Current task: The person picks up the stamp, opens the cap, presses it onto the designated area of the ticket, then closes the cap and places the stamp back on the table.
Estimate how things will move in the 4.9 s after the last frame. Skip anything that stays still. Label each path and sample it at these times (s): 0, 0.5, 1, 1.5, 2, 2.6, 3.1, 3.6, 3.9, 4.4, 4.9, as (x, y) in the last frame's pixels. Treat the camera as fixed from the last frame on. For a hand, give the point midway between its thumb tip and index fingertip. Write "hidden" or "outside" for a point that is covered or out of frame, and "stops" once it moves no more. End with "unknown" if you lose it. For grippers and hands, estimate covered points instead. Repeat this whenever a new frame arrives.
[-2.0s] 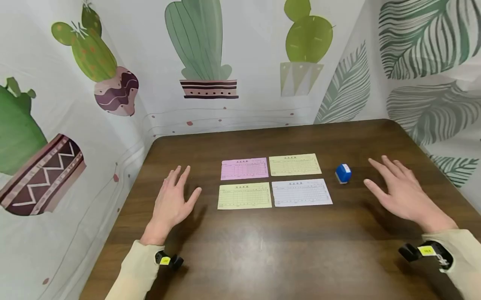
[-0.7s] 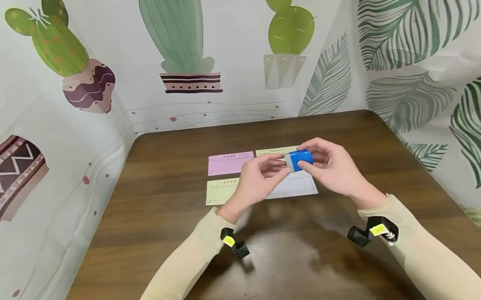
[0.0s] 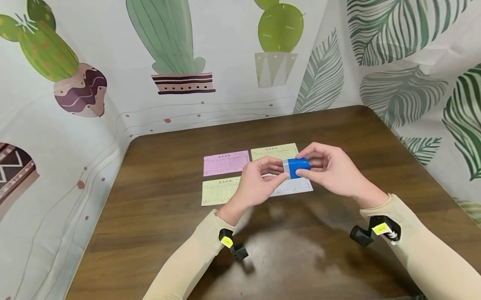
blue stamp: (298, 167) (313, 158) (333, 150) (334, 149) (336, 151) (339, 154) (340, 154) (340, 156) (338, 155) (323, 153) (307, 150)
gray stamp cap: (286, 167) (267, 166) (262, 173) (297, 189) (310, 197) (318, 202) (319, 204) (320, 204) (317, 211) stops
left hand: (289, 171) (271, 170) (265, 177) (299, 191) (315, 197) (322, 203) (323, 204) (324, 204) (307, 186) (219, 159) (209, 172)
right hand: (298, 167) (312, 158) (335, 147) (336, 146) (339, 148) (342, 151) (344, 152) (343, 153) (341, 152) (324, 152) (306, 148)

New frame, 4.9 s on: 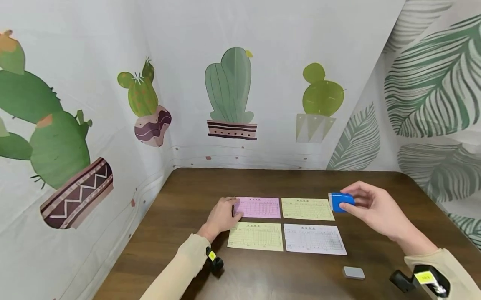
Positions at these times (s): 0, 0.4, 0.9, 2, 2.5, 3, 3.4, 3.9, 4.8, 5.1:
blue stamp: (341, 202) (314, 190) (287, 183) (275, 203) (273, 206) stops
right hand: (341, 200) (314, 189) (285, 181) (273, 204) (271, 207) stops

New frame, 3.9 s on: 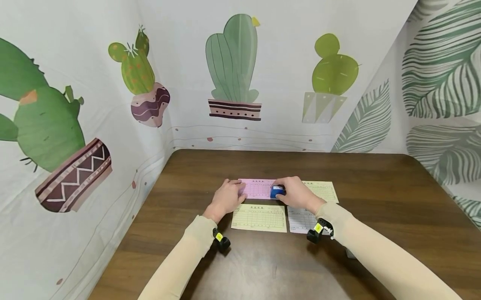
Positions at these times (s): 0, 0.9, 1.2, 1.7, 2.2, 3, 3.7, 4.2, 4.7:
blue stamp: (277, 192) (277, 192) (277, 193) (278, 192) (278, 186) (287, 179) (296, 175) (303, 172) (308, 172)
left hand: (246, 190) (246, 191) (247, 190) (246, 190) (246, 191) (246, 190) (247, 188) (258, 185) (278, 187)
right hand: (275, 192) (274, 192) (275, 192) (275, 193) (275, 186) (284, 180) (294, 174) (302, 171) (306, 172)

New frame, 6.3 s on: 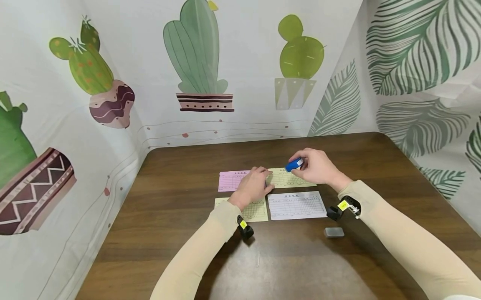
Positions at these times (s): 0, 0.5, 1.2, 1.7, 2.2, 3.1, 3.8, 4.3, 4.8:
blue stamp: (295, 165) (299, 166) (310, 168) (311, 174) (310, 177) (309, 179) (308, 180) (318, 160) (317, 161)
right hand: (293, 167) (296, 169) (307, 170) (308, 176) (307, 179) (308, 180) (307, 182) (315, 160) (314, 163)

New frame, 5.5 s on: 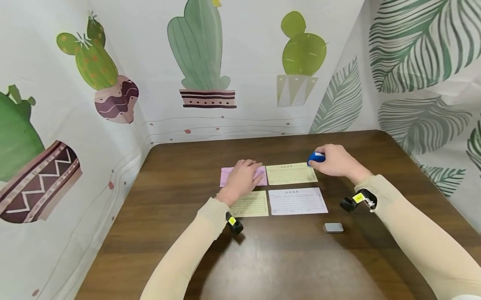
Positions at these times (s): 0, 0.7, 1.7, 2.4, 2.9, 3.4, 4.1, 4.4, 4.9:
blue stamp: (316, 158) (307, 161) (288, 172) (262, 195) (258, 204) (259, 206) (260, 208) (260, 208) (265, 181)
left hand: (263, 170) (232, 194) (233, 198) stops
right hand: (313, 161) (304, 165) (284, 175) (261, 199) (256, 207) (257, 210) (258, 212) (258, 212) (261, 189)

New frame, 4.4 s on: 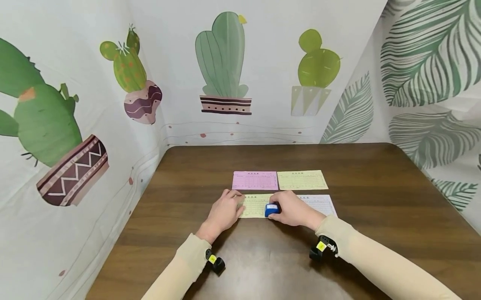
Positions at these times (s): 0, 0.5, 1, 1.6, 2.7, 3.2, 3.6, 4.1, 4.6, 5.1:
blue stamp: (272, 211) (278, 184) (282, 183) (294, 182) (324, 190) (334, 195) (333, 202) (330, 208) stops
left hand: (246, 202) (246, 201) (246, 200) (264, 196) (294, 207) stops
right hand: (270, 214) (275, 191) (280, 187) (291, 187) (322, 194) (332, 200) (331, 205) (328, 212) stops

